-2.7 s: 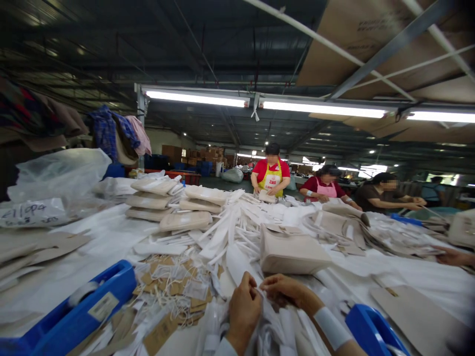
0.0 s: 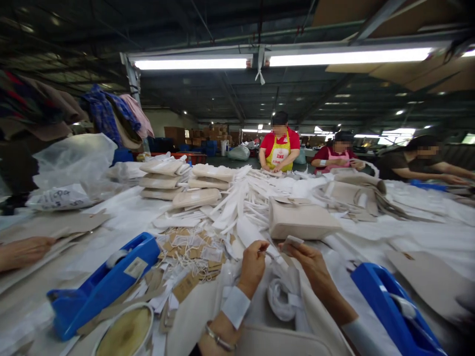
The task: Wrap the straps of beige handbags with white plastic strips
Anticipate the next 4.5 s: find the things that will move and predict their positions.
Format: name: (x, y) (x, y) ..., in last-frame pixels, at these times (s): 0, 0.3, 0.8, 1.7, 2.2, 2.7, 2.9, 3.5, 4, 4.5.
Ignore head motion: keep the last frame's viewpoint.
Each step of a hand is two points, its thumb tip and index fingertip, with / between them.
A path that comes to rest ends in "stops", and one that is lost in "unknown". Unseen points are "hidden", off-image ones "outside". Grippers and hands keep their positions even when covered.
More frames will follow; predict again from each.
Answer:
long white plastic strip: hidden hidden hidden hidden hidden hidden hidden hidden (345, 272) (366, 290)
left hand: (264, 256)/(272, 247) (271, 262)/(284, 260) (257, 245)/(262, 238) (265, 267)/(270, 272) (263, 272)/(268, 272) (264, 275)/(267, 270) (263, 274)/(267, 270) (262, 273)/(268, 274) (267, 271)/(268, 275) (269, 271)/(270, 276)
right hand: (286, 246)/(281, 246) (290, 249)/(285, 249) (304, 264)/(298, 255) (247, 351)/(246, 346) (276, 345)/(266, 353) (271, 247)/(273, 245) (261, 240)/(266, 238) (307, 250)/(310, 247) (321, 243)/(325, 253) (342, 255)/(354, 271)

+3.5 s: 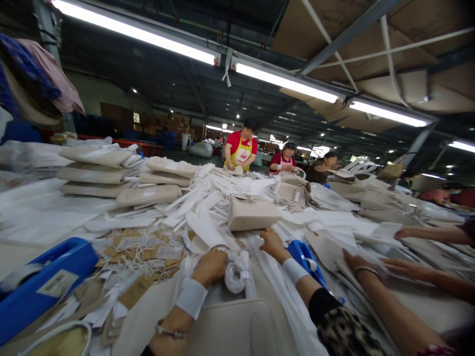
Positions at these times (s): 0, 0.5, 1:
long white plastic strip: hidden (282, 250) (293, 258)
right hand: (258, 238)/(260, 236) (268, 231)/(271, 238) (280, 237)/(287, 247)

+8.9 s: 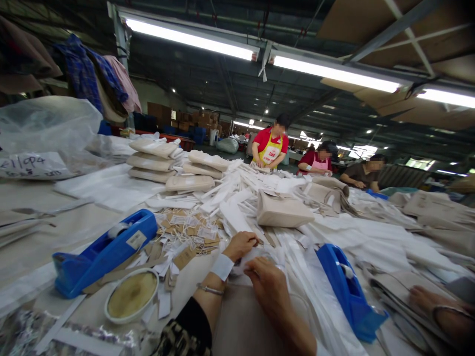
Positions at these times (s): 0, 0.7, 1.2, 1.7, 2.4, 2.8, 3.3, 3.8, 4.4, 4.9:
long white plastic strip: (252, 259) (251, 292) (256, 292) (254, 288) (256, 353) outside outside outside (250, 321) (254, 317)
left hand: (255, 242)/(260, 246) (260, 249)/(263, 251) (264, 228)/(266, 233) (246, 339)/(267, 328) outside/(265, 332) outside/(265, 334) outside/(263, 332) (246, 355)/(263, 337) (243, 336)/(254, 292) (246, 349)/(258, 324)
right hand: (250, 269)/(246, 276) (255, 345)/(250, 347) outside outside outside outside outside outside (256, 289)/(257, 299) (256, 288)/(256, 297)

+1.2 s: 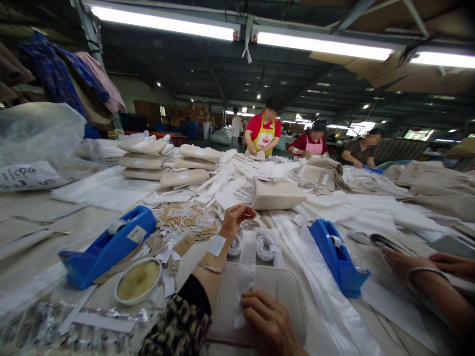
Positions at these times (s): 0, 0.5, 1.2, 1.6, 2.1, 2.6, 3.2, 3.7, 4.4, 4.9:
long white plastic strip: (247, 267) (246, 264) (250, 316) outside outside (239, 320) (243, 291) (248, 288) (247, 291) (249, 285)
left hand: (253, 211)/(257, 216) (240, 306)/(258, 295) (243, 322)/(257, 298) (245, 330)/(257, 300) (245, 327)/(256, 299) (241, 318)/(256, 303) (238, 304)/(244, 266) (242, 314)/(251, 293) (240, 304)/(256, 288) (241, 303)/(256, 287)
right hand: (251, 316)/(244, 325) (251, 321)/(243, 329) outside outside outside (241, 339)/(231, 344) (249, 265)/(250, 274) (249, 265)/(250, 272) (358, 247)/(353, 242) (354, 250)/(353, 247)

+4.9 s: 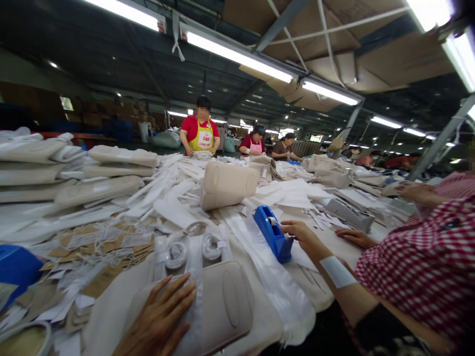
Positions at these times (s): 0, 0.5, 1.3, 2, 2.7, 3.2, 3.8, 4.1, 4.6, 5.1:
long white plastic strip: (193, 295) (198, 293) (176, 316) (175, 314) (185, 301) (192, 298) (199, 288) (187, 300) (179, 311) (177, 307)
right hand: (281, 225)/(281, 223) (293, 252)/(292, 256) (202, 275)/(200, 285) (185, 271)/(187, 274) (222, 217)/(218, 216) (283, 231)/(282, 229) (294, 248)/(292, 251) (301, 256)/(301, 259) (192, 270)/(190, 279) (188, 266)/(191, 270)

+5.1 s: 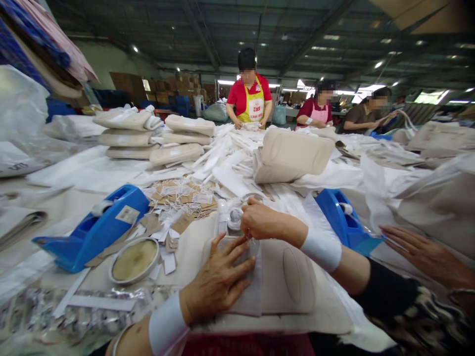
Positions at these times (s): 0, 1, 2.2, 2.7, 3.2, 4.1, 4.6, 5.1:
beige handbag with coiled straps: (260, 267) (260, 267) (260, 267) (260, 267) (251, 262) (245, 274) (247, 261) (247, 261)
long white plastic strip: (252, 269) (253, 274) (261, 278) (261, 278) (255, 269) (245, 279) (244, 259) (244, 259)
right hand: (248, 230)/(250, 235) (265, 198)/(262, 196) (291, 238)/(287, 230) (291, 237)/(287, 229) (293, 238)/(288, 230) (289, 245)/(282, 234) (284, 203)/(273, 208) (285, 197)/(274, 202)

